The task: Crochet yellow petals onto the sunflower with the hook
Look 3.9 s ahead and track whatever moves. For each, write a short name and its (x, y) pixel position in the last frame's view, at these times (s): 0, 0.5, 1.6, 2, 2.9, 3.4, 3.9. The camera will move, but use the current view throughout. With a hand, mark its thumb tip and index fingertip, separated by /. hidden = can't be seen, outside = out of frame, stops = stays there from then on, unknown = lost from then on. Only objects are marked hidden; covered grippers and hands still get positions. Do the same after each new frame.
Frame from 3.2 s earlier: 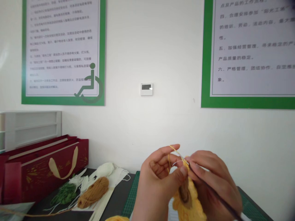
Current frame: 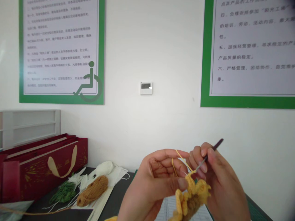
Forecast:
dark-handled crochet hook: (207, 157) (210, 155) (228, 163) (222, 163) (213, 176) (217, 186) (213, 157)
yellow crocheted sunflower: (191, 200) (185, 199) (188, 198) (190, 198) (182, 195) (180, 194) (176, 193)
left hand: (197, 186)/(189, 157) (191, 178)/(183, 154) (195, 181)/(185, 155) (199, 179)/(183, 154) (190, 169)/(178, 148) (193, 167)/(178, 147) (192, 172)/(181, 156)
right hand: (210, 150)/(206, 164) (207, 156)/(200, 159) (217, 165)/(212, 165) (217, 166)/(210, 165) (191, 171)/(193, 171) (197, 174)/(199, 171) (213, 154)/(206, 163)

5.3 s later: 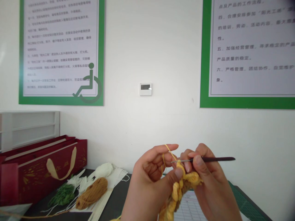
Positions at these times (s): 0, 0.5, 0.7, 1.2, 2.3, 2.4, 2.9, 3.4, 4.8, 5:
dark-handled crochet hook: (206, 160) (209, 160) (204, 159) (210, 160) (200, 156) (204, 157) (205, 155) (211, 156) (206, 199) (208, 192)
yellow crocheted sunflower: (178, 190) (178, 191) (179, 195) (191, 206) (178, 195) (178, 194) (177, 194) (179, 197) (178, 198) (174, 196)
left hand: (190, 170)/(177, 148) (187, 165)/(174, 147) (192, 171)/(176, 146) (200, 187)/(188, 156) (192, 169)/(181, 152) (192, 170)/(180, 152) (186, 168)/(177, 151) (188, 168)/(175, 149) (192, 170)/(176, 148) (179, 159)/(173, 145)
right hand: (196, 155)/(195, 166) (198, 158)/(197, 166) (199, 157)/(195, 162) (208, 158)/(202, 164) (194, 155)/(187, 158) (195, 156)/(190, 157) (200, 155)/(195, 157) (205, 156)/(199, 157) (191, 176)/(185, 181) (189, 176)/(189, 174)

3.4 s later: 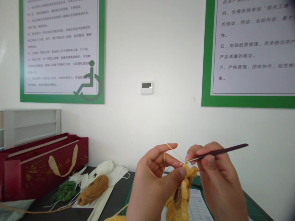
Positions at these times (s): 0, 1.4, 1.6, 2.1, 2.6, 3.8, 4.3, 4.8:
dark-handled crochet hook: (212, 154) (208, 196) (210, 190) (209, 193) (217, 186) (210, 152) (207, 156) (209, 187)
left hand: (190, 166)/(176, 147) (194, 168)/(177, 146) (181, 157)/(174, 143) (180, 169)/(175, 148) (196, 166)/(179, 145) (189, 164)/(178, 149) (188, 162)/(176, 141) (190, 164)/(177, 142)
right hand: (207, 154)/(200, 155) (193, 174)/(186, 179) (190, 174)/(191, 171) (190, 174)/(188, 173) (194, 170)/(197, 168) (206, 150)/(200, 161) (196, 153)/(196, 164) (190, 168)/(192, 171)

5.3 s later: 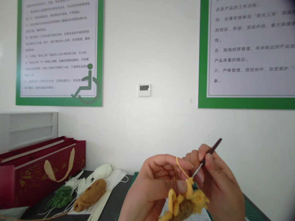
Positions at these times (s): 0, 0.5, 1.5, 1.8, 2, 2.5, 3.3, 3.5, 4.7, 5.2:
dark-handled crochet hook: (206, 158) (202, 160) (205, 158) (209, 156) (210, 154) (211, 155) (232, 188) (232, 192) (228, 163) (234, 202)
yellow crocheted sunflower: (184, 204) (176, 197) (177, 198) (173, 203) (172, 202) (174, 204) (179, 199) (179, 200) (173, 202) (173, 202)
left hand: (194, 190)/(190, 169) (185, 170)/(177, 148) (193, 172)/(179, 152) (192, 174)/(179, 156) (193, 175)/(179, 156) (190, 176)/(179, 154) (187, 166)/(173, 147) (186, 165)/(173, 149) (187, 171)/(175, 152) (186, 171)/(175, 153)
right hand: (208, 154)/(202, 164) (191, 161)/(188, 164) (200, 159)/(196, 161) (207, 158)/(200, 161) (208, 158)/(201, 160) (207, 159)/(200, 160) (201, 169)/(194, 169) (200, 173)/(194, 170) (212, 164)/(212, 165) (205, 186)/(202, 188)

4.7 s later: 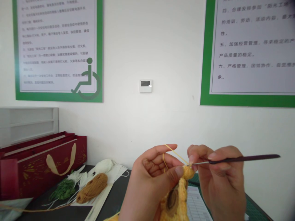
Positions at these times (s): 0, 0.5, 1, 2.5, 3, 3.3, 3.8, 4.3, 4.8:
dark-handled crochet hook: (233, 160) (239, 199) (227, 201) (202, 155) (227, 189) (213, 154) (201, 157) (222, 170) (235, 174)
yellow crocheted sunflower: (175, 197) (175, 198) (176, 197) (177, 195) (190, 193) (181, 200) (176, 191) (181, 181) (186, 166)
left hand: (190, 167)/(177, 148) (188, 167)/(177, 149) (188, 166)/(176, 149) (191, 169)/(181, 152) (198, 179)/(187, 153) (197, 191)/(192, 169) (186, 165)/(180, 146) (182, 156)/(179, 143) (199, 173)/(181, 139)
right hand: (216, 161)/(215, 161) (208, 182)/(206, 185) (208, 183)/(201, 186) (194, 150)/(196, 164) (199, 175)/(199, 176) (214, 154)/(207, 161) (189, 157)/(187, 158) (190, 156)/(189, 155) (199, 154)/(198, 152)

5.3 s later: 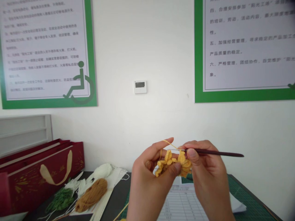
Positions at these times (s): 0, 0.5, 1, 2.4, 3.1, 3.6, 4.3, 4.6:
dark-handled crochet hook: (210, 152) (206, 154) (206, 147) (216, 179) (208, 148) (204, 156) (210, 153) (202, 184)
yellow crocheted sunflower: (175, 166) (176, 173) (171, 172) (175, 176) (171, 174) (173, 175) (175, 169) (174, 169)
left hand: (184, 163)/(172, 141) (185, 171)/(175, 147) (180, 172)/(173, 153) (187, 169)/(173, 147) (183, 166)/(175, 158) (184, 166)/(175, 158) (181, 159)/(172, 140) (188, 161)/(174, 140)
right hand: (189, 149)/(188, 149) (195, 155)/(193, 155) (198, 149)/(194, 152) (190, 169)/(194, 171) (198, 148)/(196, 159) (184, 156)/(183, 156) (189, 150)/(187, 150) (184, 164)/(185, 161)

